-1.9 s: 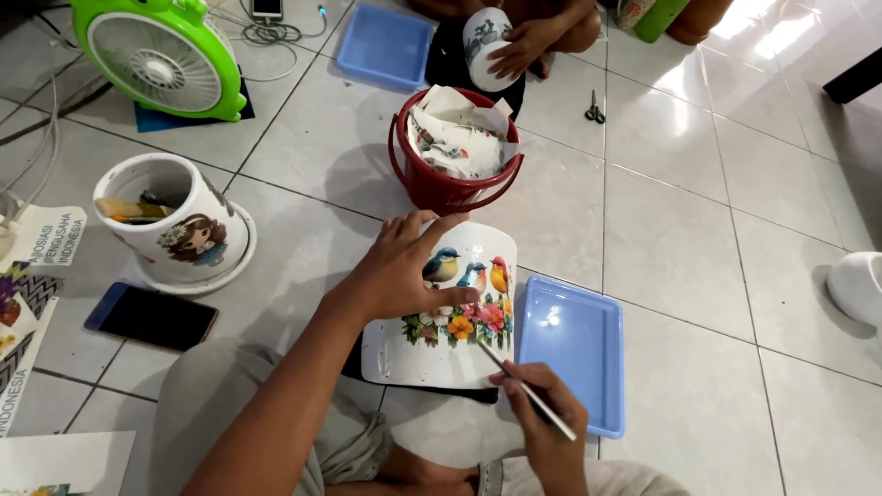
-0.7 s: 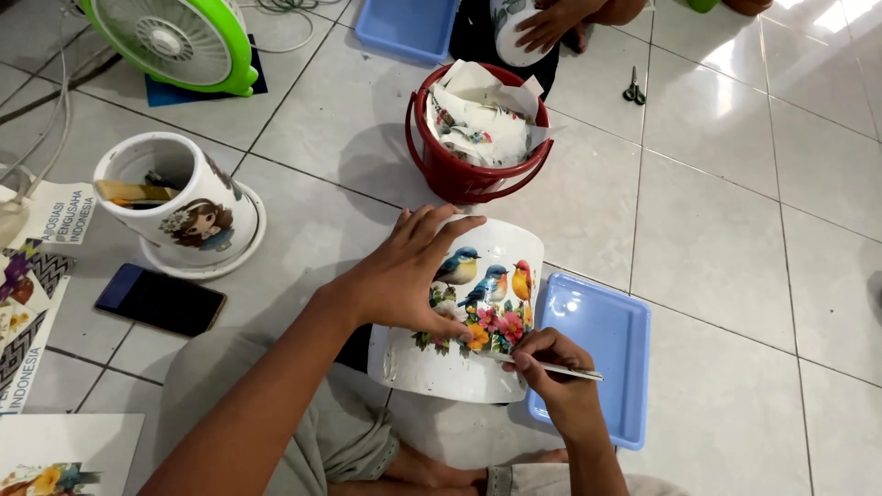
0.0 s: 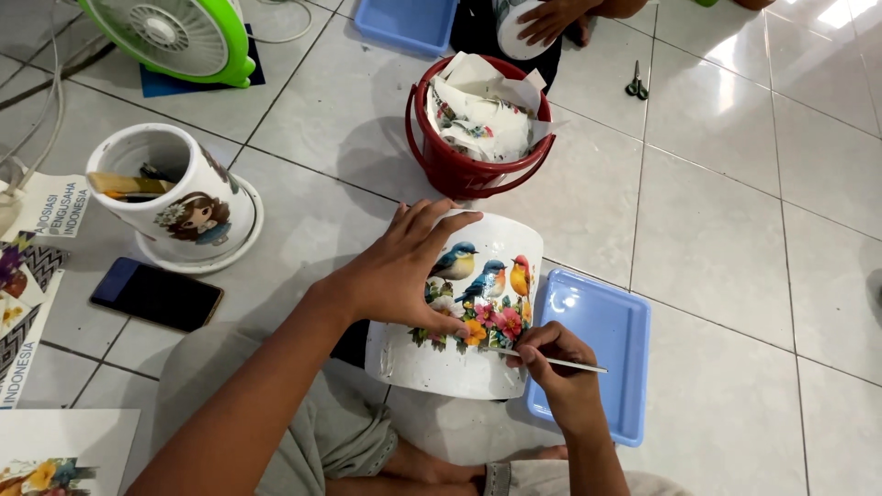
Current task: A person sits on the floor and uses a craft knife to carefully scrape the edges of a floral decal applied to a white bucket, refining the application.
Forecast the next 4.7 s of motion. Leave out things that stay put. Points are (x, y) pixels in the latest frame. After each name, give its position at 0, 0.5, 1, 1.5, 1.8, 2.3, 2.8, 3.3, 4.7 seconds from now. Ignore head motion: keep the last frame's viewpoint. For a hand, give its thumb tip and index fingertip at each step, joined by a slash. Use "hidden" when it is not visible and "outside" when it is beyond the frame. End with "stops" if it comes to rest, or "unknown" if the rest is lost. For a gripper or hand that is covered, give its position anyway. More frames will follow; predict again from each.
silver craft knife: (547, 360) (547, 362) (512, 413) (482, 424) (488, 426) (511, 410) (537, 392) (518, 399) (553, 361)
left hand: (456, 335)/(474, 215) (457, 334)/(472, 214) (454, 332)/(468, 213) (451, 328)/(464, 213) (451, 331)/(459, 211) (451, 410)/(461, 347) (454, 404)/(459, 347) (458, 396)/(460, 346) (455, 394)/(462, 349)
right hand: (521, 352)/(526, 352) (520, 354)/(529, 355) (487, 390)/(494, 384) (466, 406)/(475, 389) (468, 407)/(476, 390) (488, 405)/(490, 384) (515, 385)/(515, 368) (498, 396)/(503, 381) (526, 359)/(522, 352)

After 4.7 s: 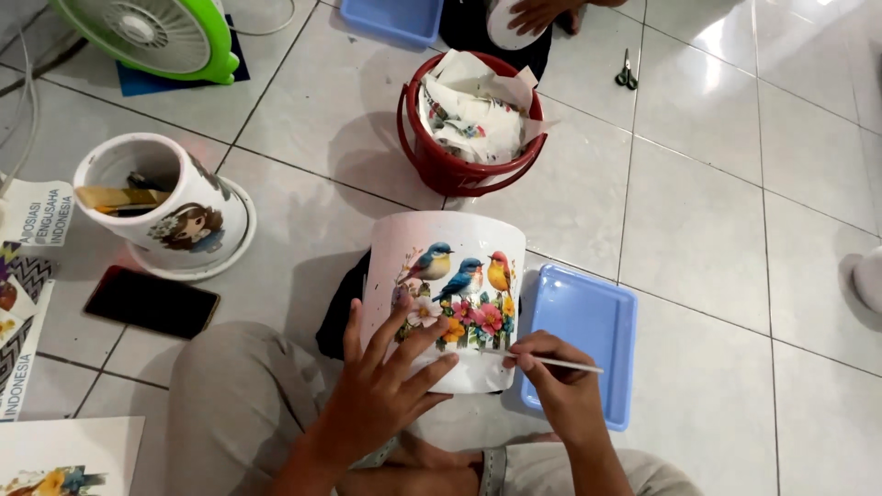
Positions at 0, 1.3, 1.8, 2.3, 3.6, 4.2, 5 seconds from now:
silver craft knife: (543, 360) (524, 338) (527, 342) (528, 337) (541, 329) (500, 384) (517, 398)
left hand: (448, 394)/(454, 351) (451, 393)/(454, 357) (451, 393)/(454, 356) (450, 392)/(455, 355) (442, 397)/(446, 356) (438, 395)/(466, 322) (434, 397)/(468, 324)
right hand: (517, 358)/(513, 351) (499, 349)/(505, 342) (504, 346)/(511, 343) (504, 345)/(511, 340) (525, 330)/(519, 317) (485, 386)/(493, 359) (504, 392)/(515, 365)

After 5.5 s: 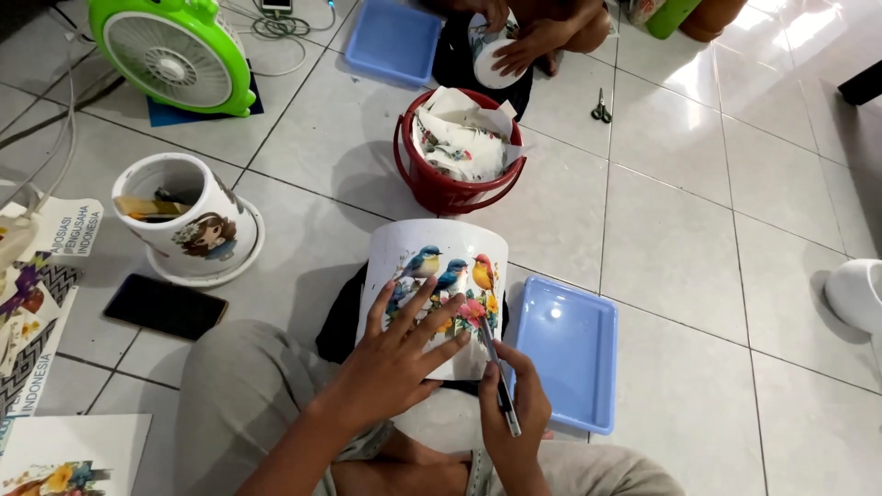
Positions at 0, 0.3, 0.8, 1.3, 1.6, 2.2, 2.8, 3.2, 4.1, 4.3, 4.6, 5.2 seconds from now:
silver craft knife: (499, 376) (481, 376) (479, 372) (475, 375) (473, 375) (474, 380) (473, 387) (471, 392) (488, 370) (488, 369) (486, 370) (475, 380)
left hand: (436, 382)/(463, 332) (424, 384)/(450, 311) (424, 380)/(445, 316) (424, 379)/(444, 317) (424, 380)/(448, 313) stops
right hand: (489, 369)/(497, 348) (471, 375)/(479, 350) (466, 375)/(474, 348) (460, 377)/(472, 353) (460, 376)/(469, 352) (460, 380)/(468, 356) (461, 385)/(468, 365) (457, 389)/(466, 372) (475, 376)/(480, 350) (473, 377)/(477, 350) (471, 376)/(475, 349) (461, 380)/(468, 359)

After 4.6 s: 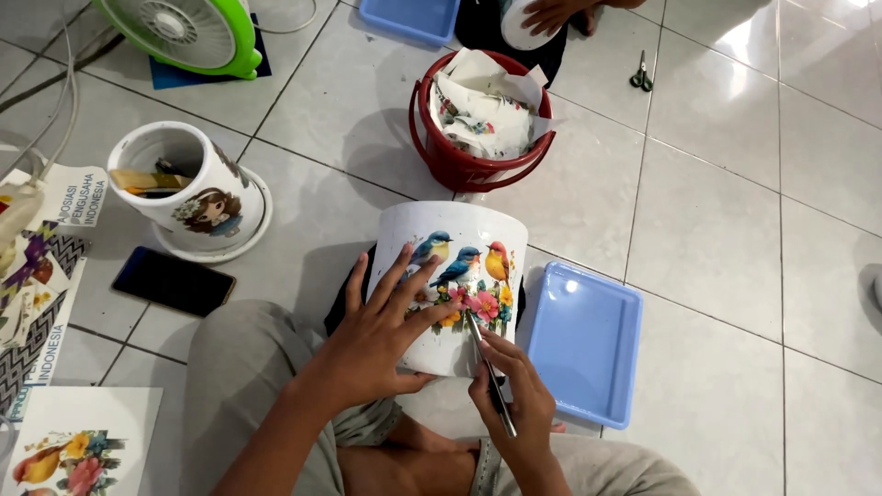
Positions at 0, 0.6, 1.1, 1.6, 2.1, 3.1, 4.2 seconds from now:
silver craft knife: (491, 372) (478, 382) (477, 385) (473, 391) (478, 397) (492, 380) (481, 388)
left hand: (426, 380)/(455, 304) (422, 376)/(456, 310) (426, 376)/(455, 309) (425, 374)/(452, 310) (420, 377)/(452, 310) (419, 380)/(452, 299) (423, 385)/(441, 289)
right hand: (474, 377)/(480, 350) (463, 380)/(472, 359) (461, 384)/(469, 365) (457, 386)/(466, 369) (459, 393)/(466, 373) (478, 379)/(485, 358) (467, 384)/(472, 366)

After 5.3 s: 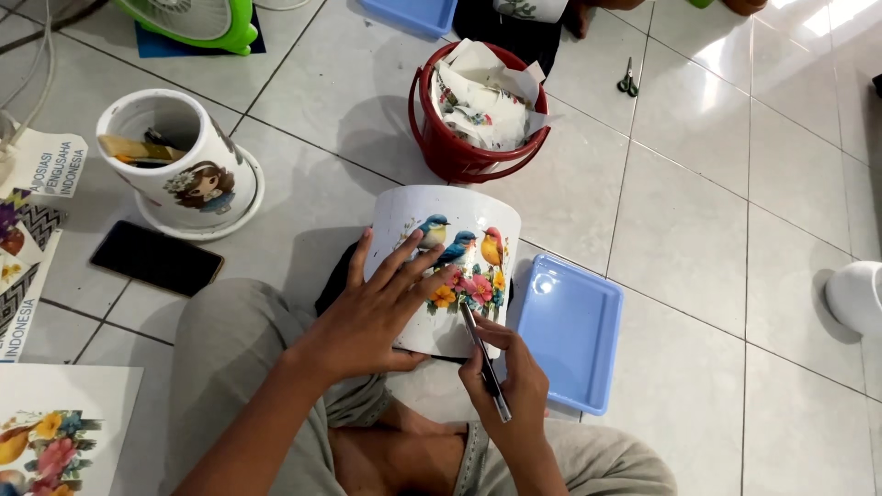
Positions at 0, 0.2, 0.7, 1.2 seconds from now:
silver craft knife: (485, 361) (484, 362) (483, 374) (486, 382)
right hand: (469, 358)/(478, 337) (470, 360)/(477, 338) (469, 370)/(474, 352) (469, 377)/(476, 357)

